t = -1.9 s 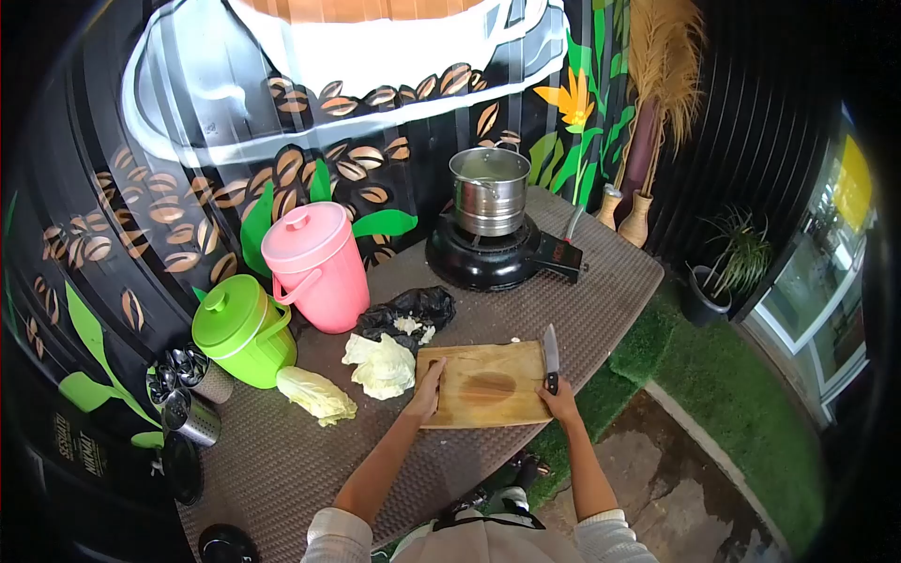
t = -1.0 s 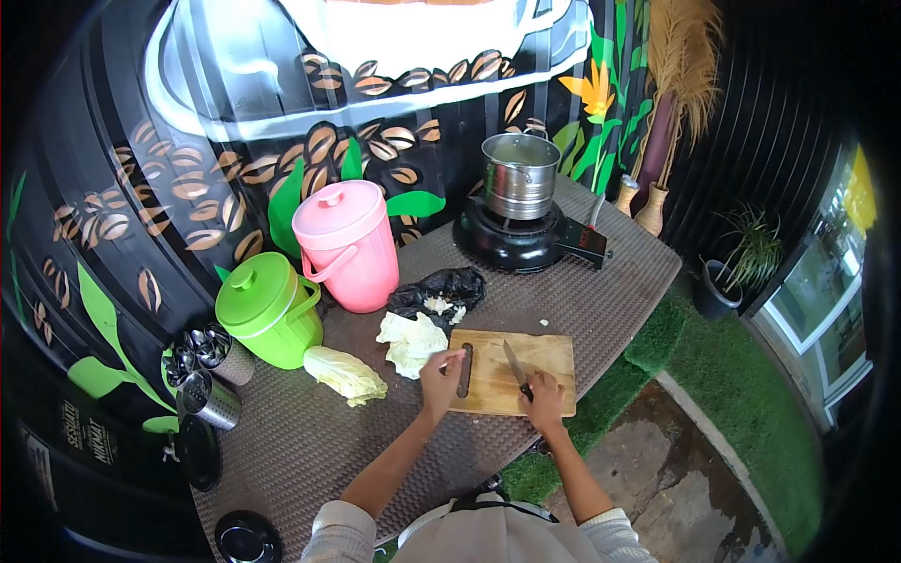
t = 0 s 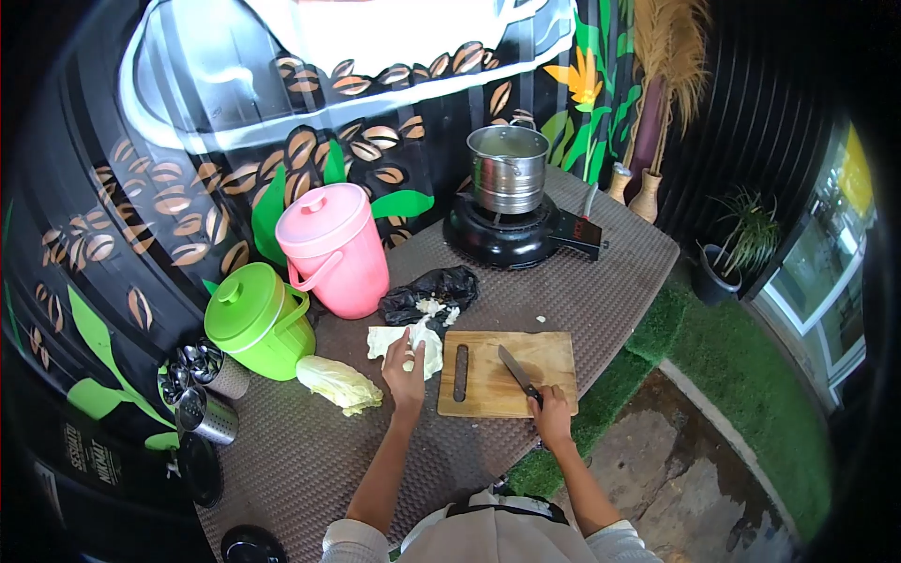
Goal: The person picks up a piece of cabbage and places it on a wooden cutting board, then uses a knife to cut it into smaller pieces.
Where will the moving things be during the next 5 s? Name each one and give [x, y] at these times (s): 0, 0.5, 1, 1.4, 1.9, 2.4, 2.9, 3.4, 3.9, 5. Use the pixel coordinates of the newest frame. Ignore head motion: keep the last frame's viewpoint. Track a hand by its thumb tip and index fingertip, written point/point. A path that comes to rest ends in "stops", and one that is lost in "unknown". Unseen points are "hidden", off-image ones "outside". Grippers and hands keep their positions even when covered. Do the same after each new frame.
black-handled kitchen knife: [520, 374] [549, 394] [543, 398] [548, 397] [549, 394] [551, 386] [545, 384] stops
small pale cabbage piece: [415, 341] [511, 384] [520, 395] [516, 385] [524, 379] [523, 369] stops
left hand: [421, 346]/[408, 328] [498, 374]/[498, 381] [524, 390]/[520, 379] [536, 392]/[531, 380] [531, 397]/[525, 395] [535, 390]/[537, 379] stops
right hand: [533, 400]/[541, 393] [561, 409]/[557, 412] [547, 422]/[554, 416] [551, 419]/[554, 422] [552, 414]/[552, 418] [550, 410]/[553, 412] [547, 406]/[554, 406] [541, 419]/[551, 407] [539, 413]/[546, 407] [538, 403]/[546, 397]

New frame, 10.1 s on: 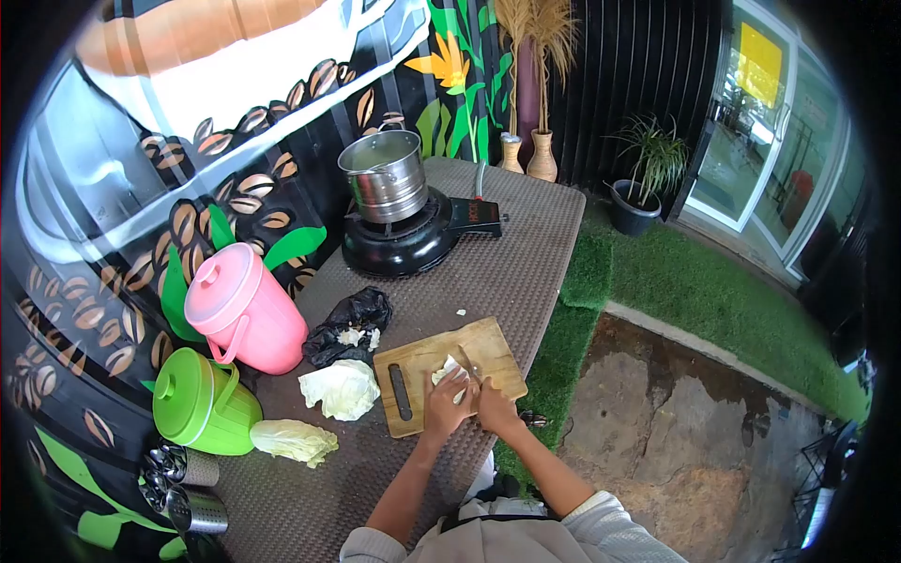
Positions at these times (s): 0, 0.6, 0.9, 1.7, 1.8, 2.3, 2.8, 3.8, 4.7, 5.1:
black-handled kitchen knife: [472, 372] [476, 376] [470, 382] [459, 394] [456, 392] [457, 387] [459, 392] [483, 391] [507, 387] [500, 388]
left hand: [469, 388]/[470, 381] [467, 395]/[469, 386] [458, 392]/[447, 370] [446, 387]/[440, 380] [445, 387]/[439, 380] [445, 382]/[439, 376] [438, 384]/[434, 374] [452, 370]/[450, 362] [470, 371]/[457, 361] [458, 378]/[458, 374]
right hand: [480, 398]/[487, 391] [488, 400]/[495, 396] [482, 410]/[492, 407] [476, 418]/[484, 413] [478, 417]/[483, 411] [483, 410]/[484, 404] [480, 422]/[487, 416] [494, 417]/[502, 414] [513, 411]/[519, 408] [510, 413]/[516, 404]

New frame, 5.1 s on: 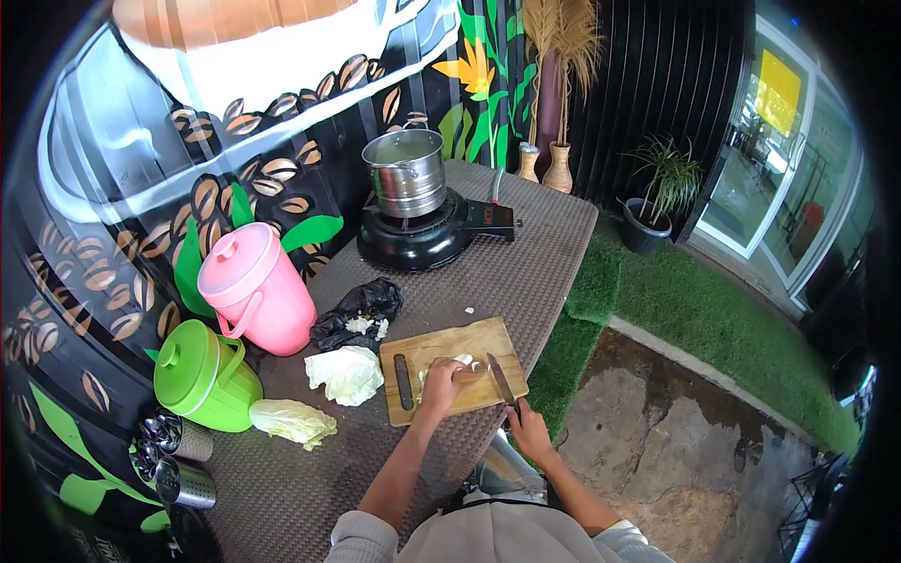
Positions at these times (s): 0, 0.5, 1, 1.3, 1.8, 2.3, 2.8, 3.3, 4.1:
black-handled kitchen knife: [503, 384] [490, 384] [480, 377] [479, 376] [475, 374] [476, 371] stops
right hand: [510, 409]/[517, 402] [497, 409]/[507, 406] [490, 397]/[498, 395] [489, 400]/[496, 400] [484, 399]/[492, 397] [483, 398]/[490, 395] [481, 394]/[488, 390] stops

